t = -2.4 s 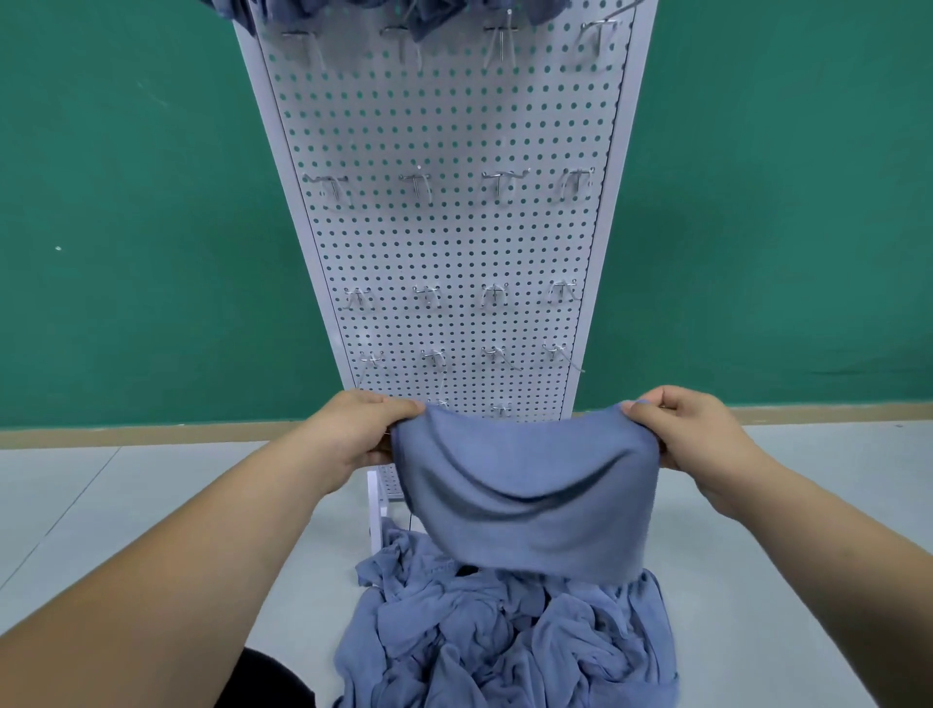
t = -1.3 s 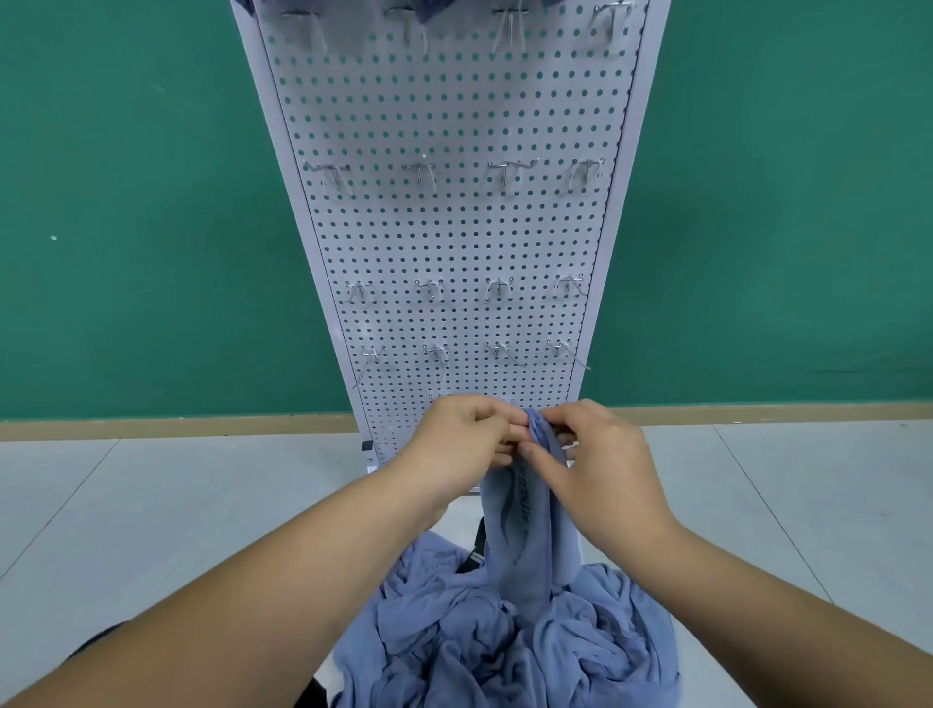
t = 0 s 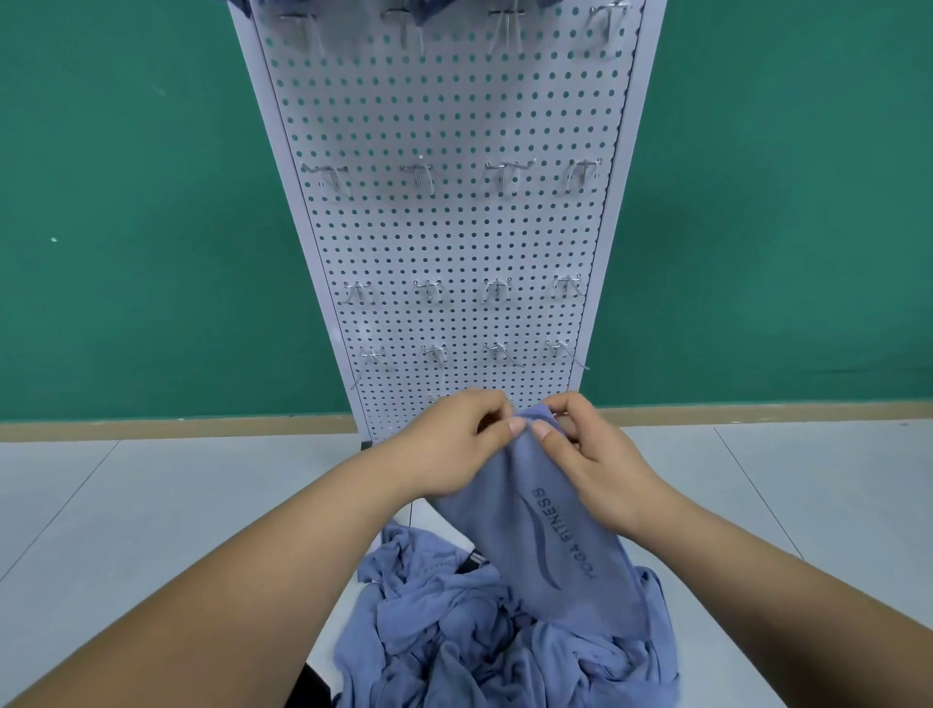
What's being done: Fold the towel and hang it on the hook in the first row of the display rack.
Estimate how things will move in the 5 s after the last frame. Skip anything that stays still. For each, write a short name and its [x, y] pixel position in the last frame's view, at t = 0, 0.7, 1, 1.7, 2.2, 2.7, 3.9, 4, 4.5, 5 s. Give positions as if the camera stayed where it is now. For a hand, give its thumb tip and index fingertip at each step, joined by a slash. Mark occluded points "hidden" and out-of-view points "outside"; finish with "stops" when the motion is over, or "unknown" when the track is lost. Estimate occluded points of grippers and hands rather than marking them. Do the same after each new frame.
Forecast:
blue yoga fitness towel: [547, 526] [496, 435] [514, 437] [522, 444] [524, 428] [424, 436] [517, 432] [519, 435] [528, 465] [527, 468]
left hand: [519, 421]/[506, 435] [381, 343]/[380, 367] [398, 365]/[396, 374] [445, 435]/[439, 407] [431, 395]/[424, 406] [428, 381]/[426, 370] [406, 419]/[439, 395] [424, 447]/[453, 425] [524, 480]/[511, 468] [533, 447]/[505, 440]
right hand: [532, 426]/[530, 420] [608, 457]/[589, 446] [630, 399]/[618, 398] [605, 440]/[607, 413] [631, 425]/[626, 420] [647, 420]/[627, 407] [609, 442]/[603, 421] [612, 425]/[601, 407] [622, 423]/[608, 401] [539, 475]/[527, 429]

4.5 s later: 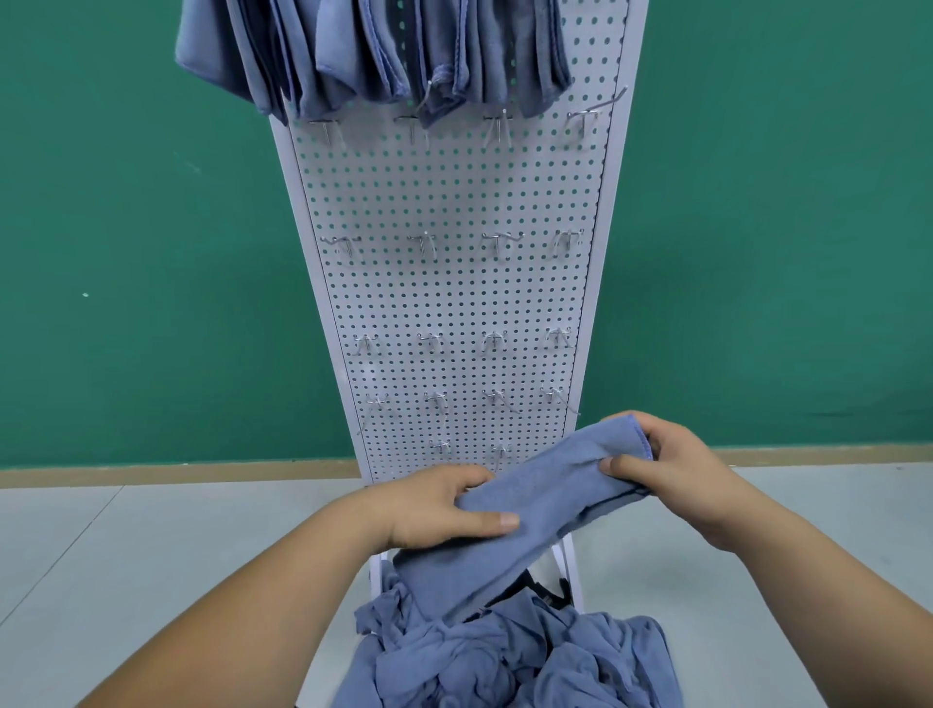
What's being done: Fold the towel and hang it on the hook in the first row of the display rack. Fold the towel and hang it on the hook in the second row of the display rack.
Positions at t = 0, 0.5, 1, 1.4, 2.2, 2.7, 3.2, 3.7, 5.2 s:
blue yoga fitness towel: [525, 508] [523, 511] [554, 309] [599, 29] [594, 63] [591, 81] [607, 77] stops
left hand: [519, 521]/[507, 510] [527, 489]/[501, 483] [555, 254]/[538, 248] outside outside outside [630, 96]/[588, 62] [521, 490]/[501, 462] [516, 583]/[504, 593]
right hand: [609, 466]/[595, 446] [533, 517]/[521, 473] [646, 285]/[630, 264] outside outside outside [658, 106]/[688, 64] [558, 459]/[573, 427] [530, 546]/[530, 550]

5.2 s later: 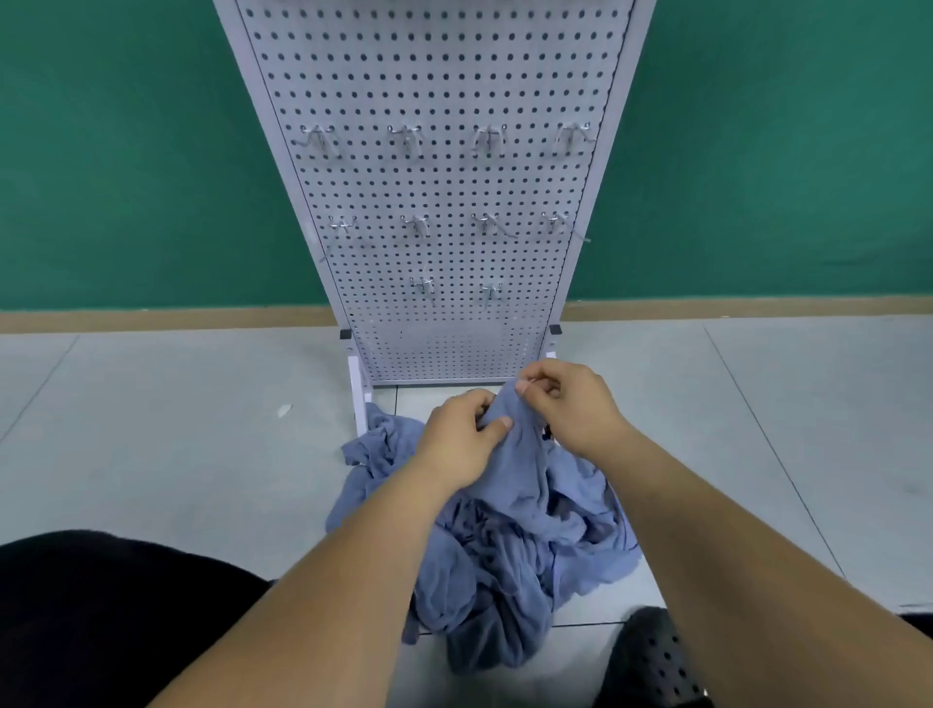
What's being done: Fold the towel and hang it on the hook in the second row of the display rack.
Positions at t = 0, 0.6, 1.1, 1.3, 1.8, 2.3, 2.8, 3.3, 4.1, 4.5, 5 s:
blue towel: [518, 460] [480, 328] [492, 386] [471, 370] [501, 392] [514, 394] [521, 403] [499, 371] [470, 416] [505, 414] [487, 414]
left hand: [504, 419]/[492, 427] [479, 299]/[482, 256] [483, 305]/[469, 303] [445, 300]/[433, 294] [351, 358]/[330, 352] [463, 315]/[472, 296] [445, 300]/[439, 309] [406, 310]/[404, 302] [476, 313]/[487, 297] [495, 303]/[500, 297] [462, 297]/[481, 291]
right hand: [522, 383]/[521, 387] [510, 291]/[506, 284] [518, 309]/[527, 296] [534, 327]/[559, 312] [632, 307]/[658, 310] [516, 314]/[525, 323] [564, 334]/[576, 334] [603, 304]/[604, 298] [496, 320]/[521, 325] [511, 329]/[514, 334] [514, 363]/[508, 329]

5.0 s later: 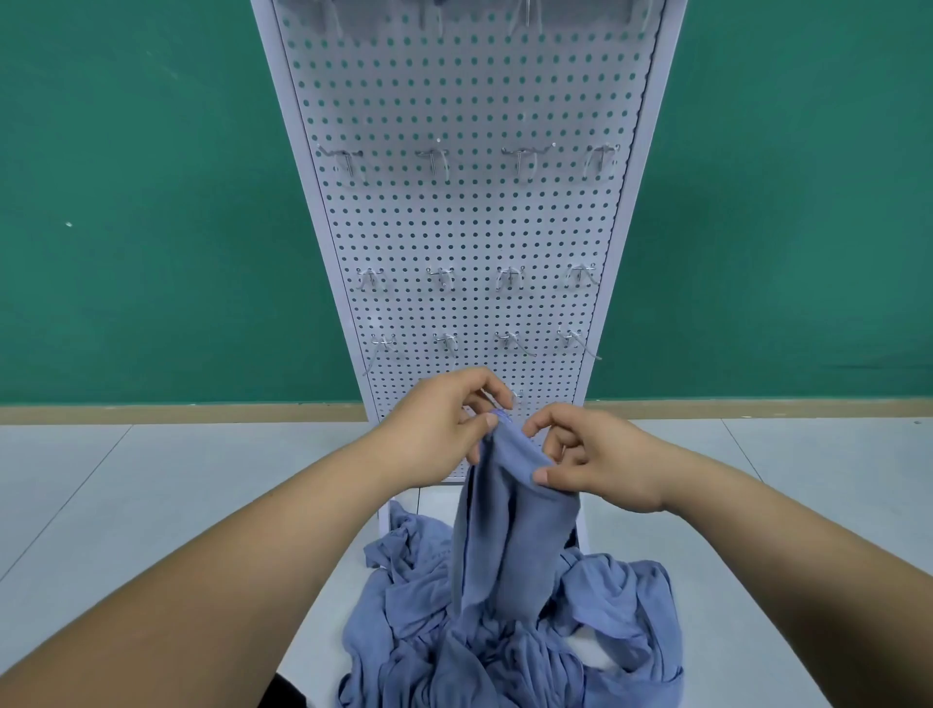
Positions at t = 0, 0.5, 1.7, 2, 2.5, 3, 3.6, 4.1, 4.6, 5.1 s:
blue towel: [510, 526] [514, 479] [525, 455] [525, 450] [523, 521] [508, 507] [518, 494] [532, 482] [513, 469] [488, 460]
left hand: [487, 414]/[504, 410] [398, 390]/[419, 388] [381, 391]/[395, 382] [387, 392]/[390, 400] [464, 411]/[464, 421] [508, 414]/[511, 419] [485, 425]/[506, 415] [479, 458]/[475, 448] [511, 428]/[509, 400] [442, 324]/[439, 342]
right hand: [535, 475]/[528, 443] [623, 474]/[641, 464] [656, 399]/[661, 383] [652, 387]/[656, 396] [565, 397]/[571, 410] [525, 421]/[519, 417] [531, 420]/[528, 414] [566, 392]/[557, 389] [542, 402]/[527, 394] [561, 515]/[557, 504]

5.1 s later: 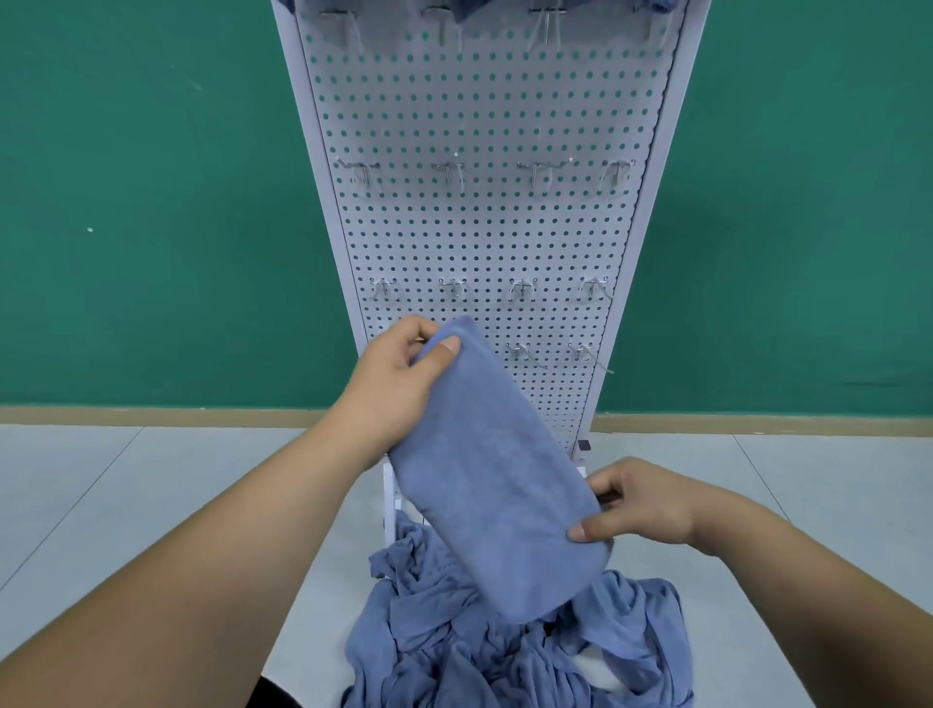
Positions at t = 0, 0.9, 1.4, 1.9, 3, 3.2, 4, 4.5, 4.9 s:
blue towel: [499, 474] [526, 432] [535, 443] [533, 419] [487, 459] [445, 468] [289, 99] outside outside
left hand: [455, 336]/[451, 354] [395, 380]/[414, 375] [444, 435]/[444, 422] [439, 390]/[430, 387] [467, 444]/[449, 447] [448, 429]/[422, 433] [205, 45]/[218, 19] outside outside
right hand: [571, 532]/[567, 521] [645, 391]/[642, 359] [629, 433]/[622, 414] [626, 409]/[630, 406] [595, 436]/[545, 411] [500, 487]/[442, 427] [333, 99]/[308, 60] outside outside

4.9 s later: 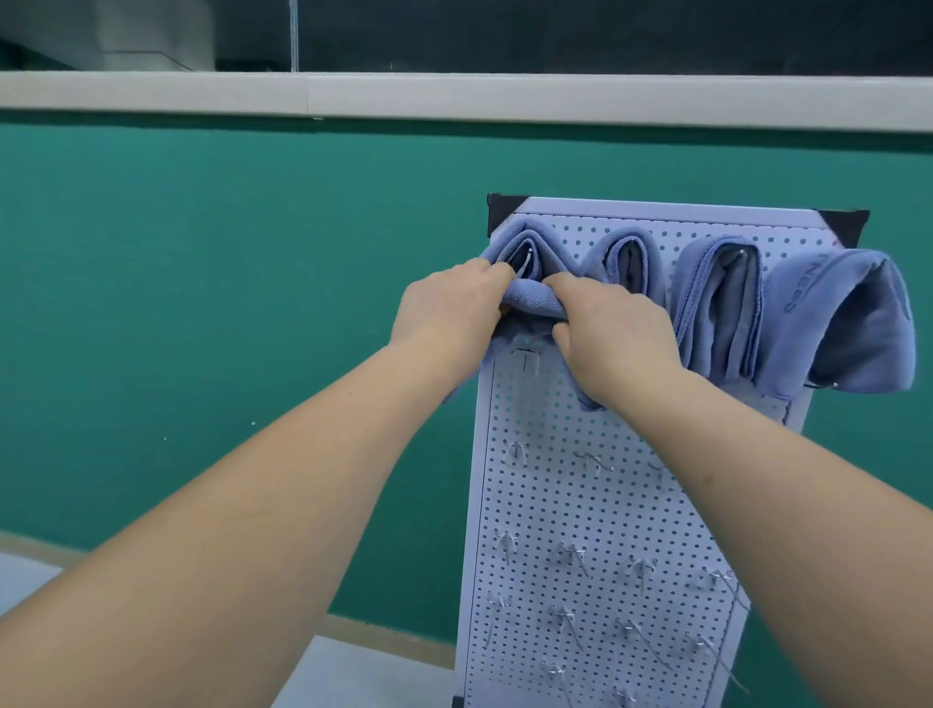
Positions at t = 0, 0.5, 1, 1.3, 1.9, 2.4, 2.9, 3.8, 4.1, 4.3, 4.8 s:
blue towel: [531, 318] [546, 298] [522, 362] [521, 378] [526, 382] [516, 396] [512, 397] [513, 404] [513, 404] [513, 404] hidden
left hand: [485, 298]/[495, 289] [502, 280]/[516, 264] [496, 352]/[500, 334] [511, 358]/[518, 333] [509, 371]/[512, 345] [487, 426]/[485, 369] [491, 408]/[489, 359] [482, 408]/[468, 390] [507, 549]/[496, 527] outside/[548, 691] outside
right hand: [564, 315]/[551, 293] [585, 291]/[569, 269] [559, 376]/[554, 340] [552, 367]/[531, 330] [550, 387]/[550, 371] [545, 433]/[547, 373] [525, 439]/[541, 391] [547, 426]/[577, 384] [584, 558]/[594, 502] outside/[593, 654] outside

